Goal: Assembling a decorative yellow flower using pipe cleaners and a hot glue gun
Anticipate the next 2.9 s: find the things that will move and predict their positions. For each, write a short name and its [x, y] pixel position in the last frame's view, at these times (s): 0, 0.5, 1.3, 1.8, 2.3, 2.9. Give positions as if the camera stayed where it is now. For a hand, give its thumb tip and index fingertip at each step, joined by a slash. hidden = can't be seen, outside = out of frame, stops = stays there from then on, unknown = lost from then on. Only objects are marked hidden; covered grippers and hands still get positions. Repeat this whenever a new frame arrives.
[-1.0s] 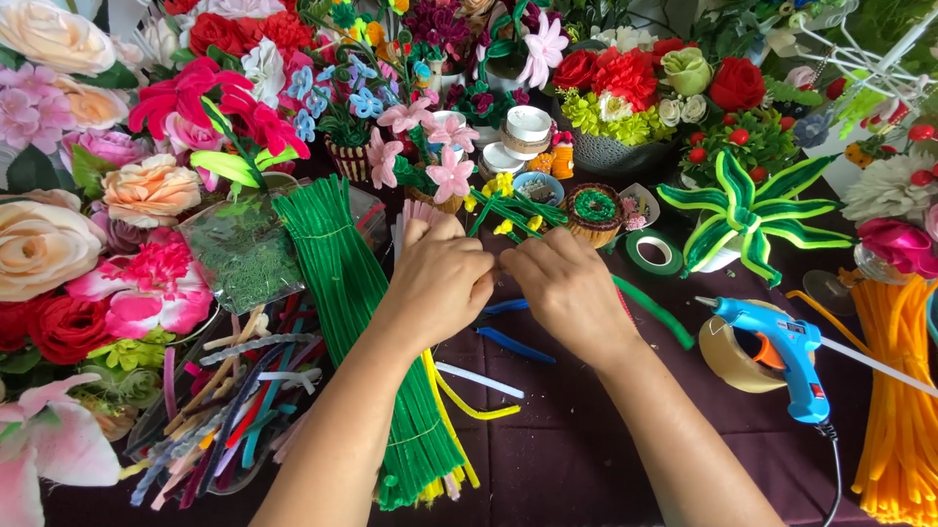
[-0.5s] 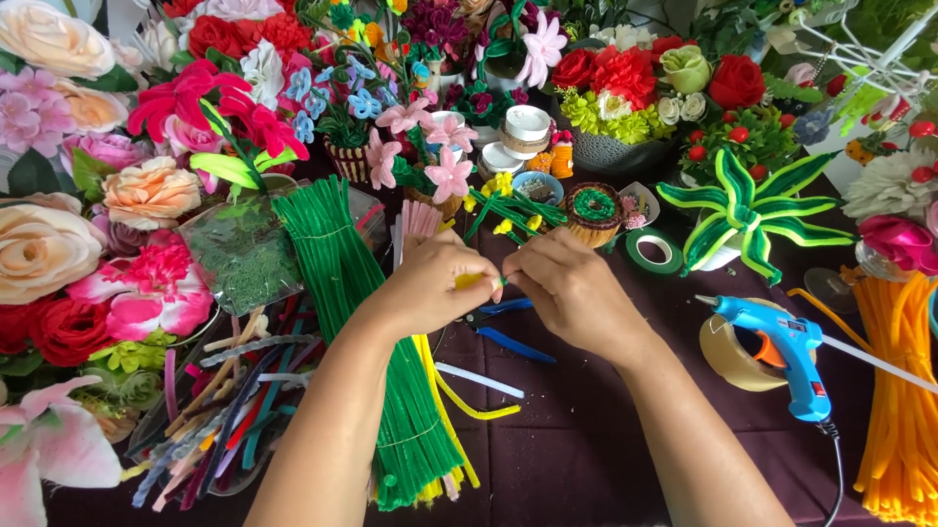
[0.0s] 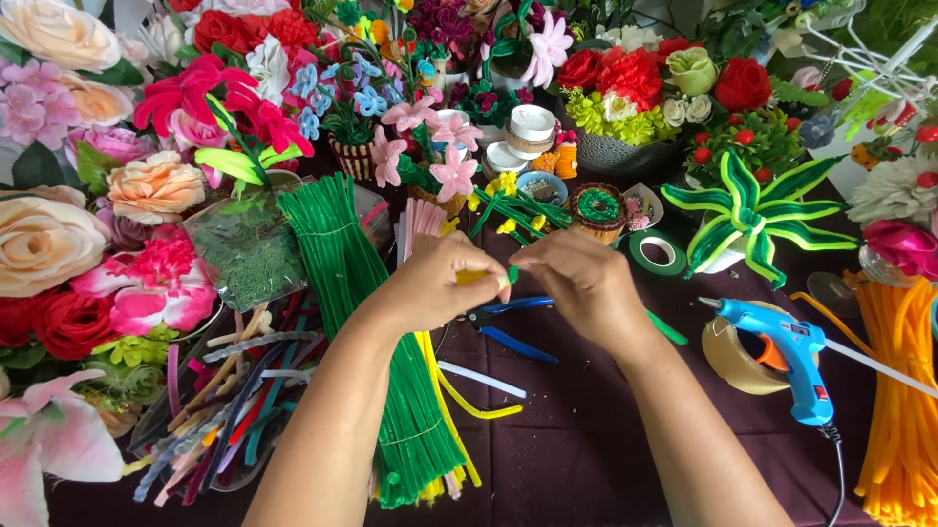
yellow pipe cleaner flower with green stem: [481, 275] [480, 273] [510, 215] [504, 215] [483, 208] [440, 185]
left hand: [502, 282]/[505, 301] [501, 274]/[494, 286] [527, 254]/[505, 201] [531, 242]/[522, 246] [499, 224]/[496, 233] [458, 213]/[464, 207]
right hand: [522, 263]/[513, 268] [518, 268]/[512, 274] [539, 243]/[532, 248] [522, 247]/[511, 254] [502, 262]/[492, 266] [503, 260]/[489, 237]

